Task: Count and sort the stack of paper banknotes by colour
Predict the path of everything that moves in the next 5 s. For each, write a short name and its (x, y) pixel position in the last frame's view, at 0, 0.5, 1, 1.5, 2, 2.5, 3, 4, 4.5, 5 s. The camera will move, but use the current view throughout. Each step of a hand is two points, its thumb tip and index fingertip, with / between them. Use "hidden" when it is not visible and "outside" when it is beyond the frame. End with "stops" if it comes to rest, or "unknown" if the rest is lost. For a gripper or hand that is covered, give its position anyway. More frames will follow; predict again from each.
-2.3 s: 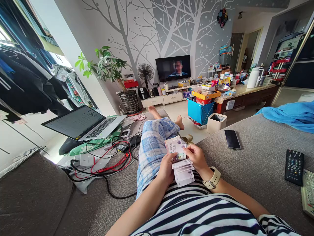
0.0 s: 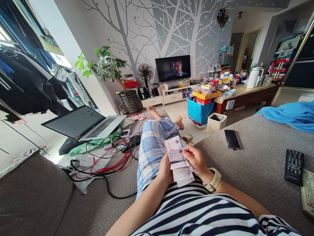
right hand: (183, 152)/(182, 156) (184, 152)/(183, 159) (183, 149)/(188, 155) (184, 148)/(189, 155) (183, 151)/(183, 154) (185, 149)/(185, 155) (185, 150)/(185, 156) (185, 149)/(183, 157) (184, 148)/(188, 156) (185, 148)/(189, 157)

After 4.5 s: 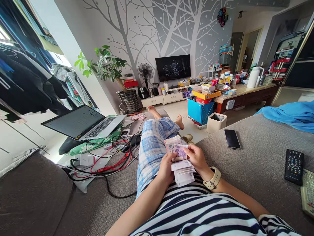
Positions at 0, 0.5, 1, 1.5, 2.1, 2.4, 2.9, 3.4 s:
left hand: (178, 154)/(178, 150) (174, 149)/(179, 147) (174, 149)/(179, 149) (175, 150)/(180, 150) (175, 150)/(180, 148) (175, 150)/(180, 148) (178, 153)/(178, 149) (174, 150)/(179, 148)

